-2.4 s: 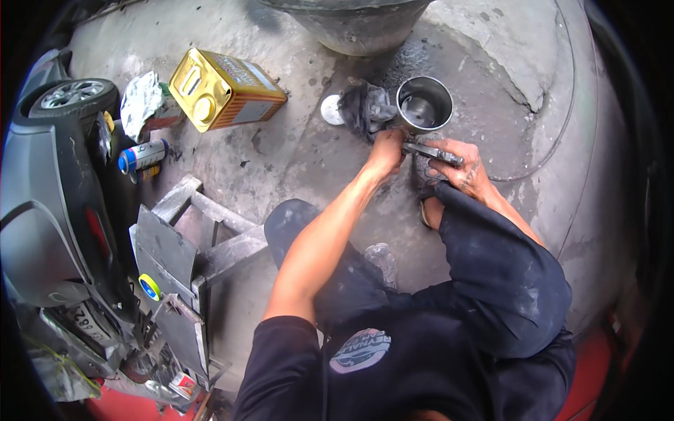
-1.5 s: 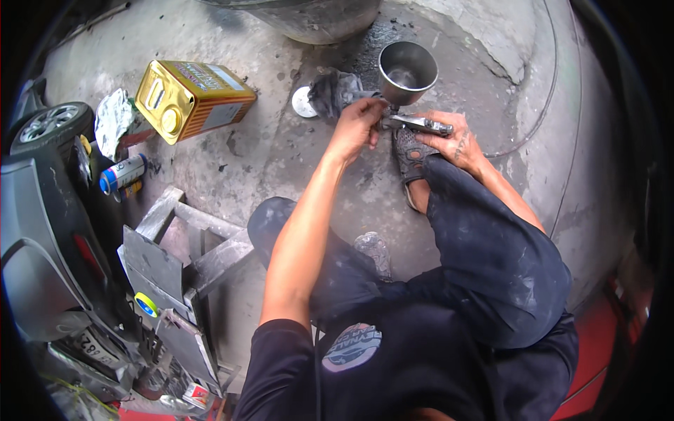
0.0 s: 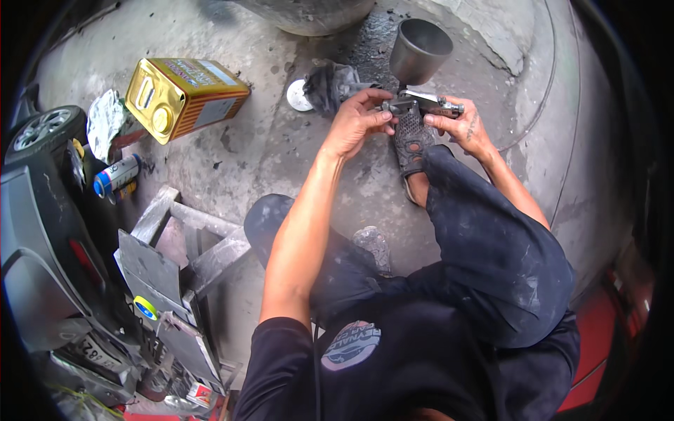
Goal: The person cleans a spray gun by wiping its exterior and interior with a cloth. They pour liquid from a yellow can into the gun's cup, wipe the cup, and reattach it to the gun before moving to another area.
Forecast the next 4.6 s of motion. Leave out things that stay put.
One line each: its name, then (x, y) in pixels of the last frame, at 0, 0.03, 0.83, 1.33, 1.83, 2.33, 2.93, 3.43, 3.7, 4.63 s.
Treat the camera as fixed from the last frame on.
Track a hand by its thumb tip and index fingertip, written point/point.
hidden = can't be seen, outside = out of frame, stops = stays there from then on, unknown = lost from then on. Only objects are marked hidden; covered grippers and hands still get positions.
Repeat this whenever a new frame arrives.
metal spray gun with cup: (413, 95) (412, 95) (412, 94) (393, 108) (402, 99) (395, 91) (380, 100) (380, 107) (378, 109) (386, 118)
round white cup lid: (299, 95) (299, 95) (299, 95) (299, 95) hidden hidden (336, 71) (360, 75) (358, 77) (380, 79)
small spray gun nozzle cap: (385, 106) (385, 106) (359, 104) hidden hidden hidden hidden hidden hidden hidden
left hand: (383, 96)/(391, 97) (382, 96)/(390, 98) (360, 91)/(368, 94) (384, 91)/(388, 75) (300, 94)/(303, 72) (299, 110)/(297, 76) (341, 75)/(327, 51) (368, 93)/(352, 62) (369, 96)/(350, 63) (381, 91)/(363, 52)
right hand: (426, 121)/(425, 110) (426, 121)/(425, 111) (426, 120)/(425, 108) (419, 131)/(408, 110) (420, 125)/(414, 104) (414, 119)/(411, 101) (404, 127)/(395, 107) (404, 132)/(393, 112) (401, 132)/(391, 114) (410, 141)/(396, 118)

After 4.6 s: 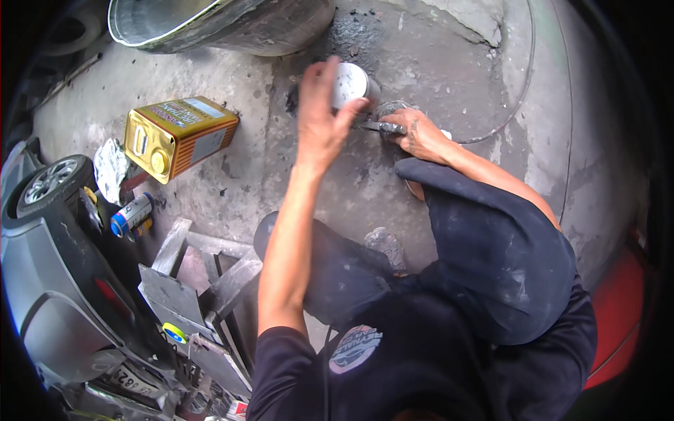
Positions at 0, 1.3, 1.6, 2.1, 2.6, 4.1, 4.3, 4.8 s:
metal spray gun with cup: (371, 120) (364, 127) (359, 133) (366, 140) (368, 127) (351, 122) (344, 141) (349, 162)
round white cup lid: (349, 85) (338, 96) hidden hidden hidden hidden hidden hidden
grey cloth rag: (294, 102) (321, 104) (334, 107) (302, 97) (304, 98) (325, 69) (287, 90) (291, 181)
left hand: (354, 96)/(327, 62) (329, 103)/(300, 84) (332, 97)/(315, 84) (344, 108)/(334, 90) (355, 89)/(338, 69) (342, 73)/(322, 54) (326, 95)/(311, 76) (339, 147)/(332, 140)
right hand: (399, 137)/(380, 118) (392, 142)/(373, 128) (378, 148)/(366, 132) (383, 156)/(363, 143) (377, 148)/(362, 131) (361, 144)/(348, 122) (361, 151)/(341, 132) (385, 156)/(351, 149)

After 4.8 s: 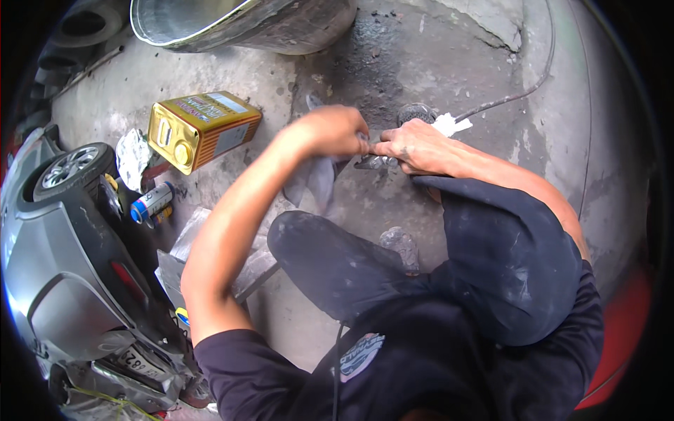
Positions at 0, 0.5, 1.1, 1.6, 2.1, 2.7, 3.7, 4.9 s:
metal spray gun with cup: (371, 160) (375, 114) (379, 116) (386, 96) (397, 87) (386, 125) (382, 132) (340, 85)
round white cup lid: hidden (320, 84) (359, 46) (393, 21) (411, 9) (394, 30) (365, 67) (343, 27)
grey cloth rag: (314, 174) (358, 99) (360, 99) (380, 118) (386, 118) (362, 133) (360, 135) (365, 126)
left hand: (362, 144)/(356, 137) (288, 95)/(313, 79) (337, 70)/(336, 60) (354, 93)/(370, 95) (359, 96)/(371, 96) (380, 96)/(385, 87) (325, 91)/(353, 95) (401, 135)/(390, 99)
right hand: (406, 156)/(374, 147) (398, 132)/(378, 116) (394, 142)/(395, 128) (413, 123)/(410, 107) (422, 120)/(418, 105) (426, 144)/(414, 128) (411, 155)/(412, 131) (395, 66)/(368, 98)

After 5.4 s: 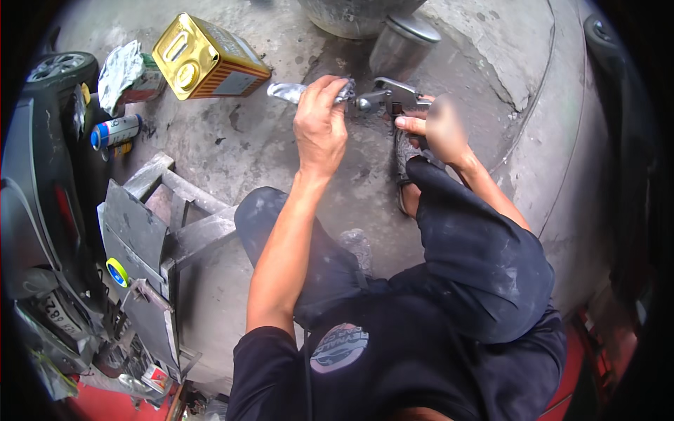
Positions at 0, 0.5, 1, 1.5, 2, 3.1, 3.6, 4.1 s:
metal spray gun with cup: (392, 84) (382, 94) (303, 129) (296, 130) stops
round white cup lid: (414, 27) (378, 43) (271, 102) (262, 117) stops
grey cloth rag: (303, 93) (275, 135) (230, 156) (301, 99) (311, 202) (391, 352) (395, 320) (320, 345)
left hand: (342, 96)/(344, 79) (231, 116)/(251, 112) (195, 149)/(210, 139) (247, 101)/(250, 73) (138, 251)/(125, 246) (340, 398)/(320, 368) (176, 261)/(145, 216) (250, 57)/(185, 61)
right hand: (400, 120)/(402, 112) (397, 122)/(390, 99) (328, 140)/(317, 125) (311, 124)/(278, 57) (364, 224)/(293, 214) (409, 316)/(394, 269) (415, 301)/(403, 244) (323, 339)/(326, 302)

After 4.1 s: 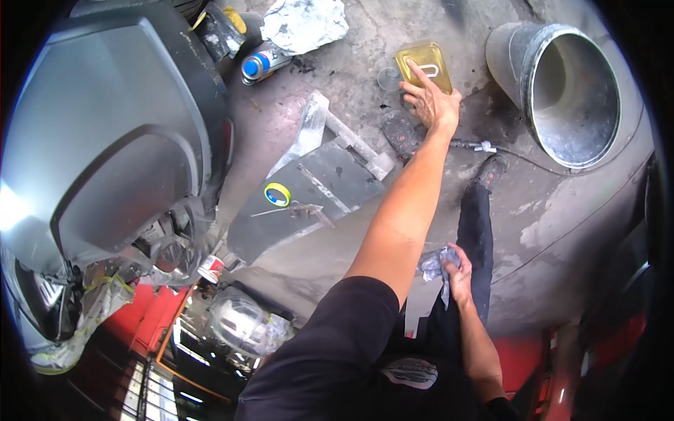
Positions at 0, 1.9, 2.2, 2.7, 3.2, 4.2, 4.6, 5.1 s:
grey cloth rag: (440, 265) (435, 256) (437, 256) (440, 251) (440, 250) (456, 223) (461, 265) (466, 247)
yellow rectangular can: (423, 72) (247, 101) (247, 99) (255, 100) stops
clear plastic cup: (389, 80) (389, 80) (389, 80) (330, 85) (286, 94) (285, 81) hidden hidden
left hand: (455, 97)/(404, 64) (231, 107)/(231, 116) (240, 107)/(238, 113) (389, 84)/(382, 82) (284, 99)/(286, 99) (391, 149)/(392, 135) (457, 201)/(466, 194) (450, 245)/(470, 224)
right hand: (444, 263)/(447, 245) (445, 257)/(446, 239) (446, 256)/(446, 237) (449, 250)/(449, 232) (451, 248)/(451, 229) (479, 219)/(470, 203) (466, 211)/(463, 194) (465, 261)/(470, 225)

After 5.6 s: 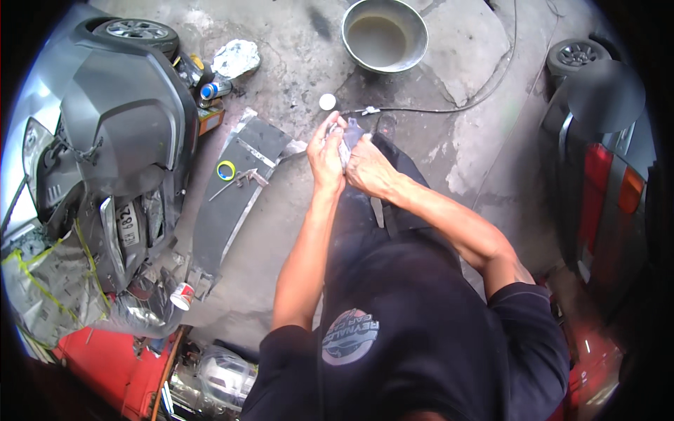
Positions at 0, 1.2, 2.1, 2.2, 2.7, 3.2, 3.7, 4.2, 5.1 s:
grey cloth rag: (349, 142) (263, 163) (284, 121) (279, 127) (283, 152) (286, 160) (280, 138) (251, 158) (294, 174)
left hand: (339, 127)/(339, 115) (228, 143)/(275, 113) (229, 132)/(296, 105) (232, 137)/(295, 111) (224, 157)/(292, 122) (216, 166)/(278, 122) (241, 162)/(289, 128) (247, 173)/(269, 145) (276, 193)/(284, 202)
right hand: (346, 166)/(338, 144) (278, 187)/(267, 167) (291, 136)/(296, 116) (276, 165)/(280, 151) (264, 166)/(275, 153) (277, 167)/(287, 152) (275, 153)/(282, 141) (254, 178)/(256, 165) (283, 169)/(283, 162)

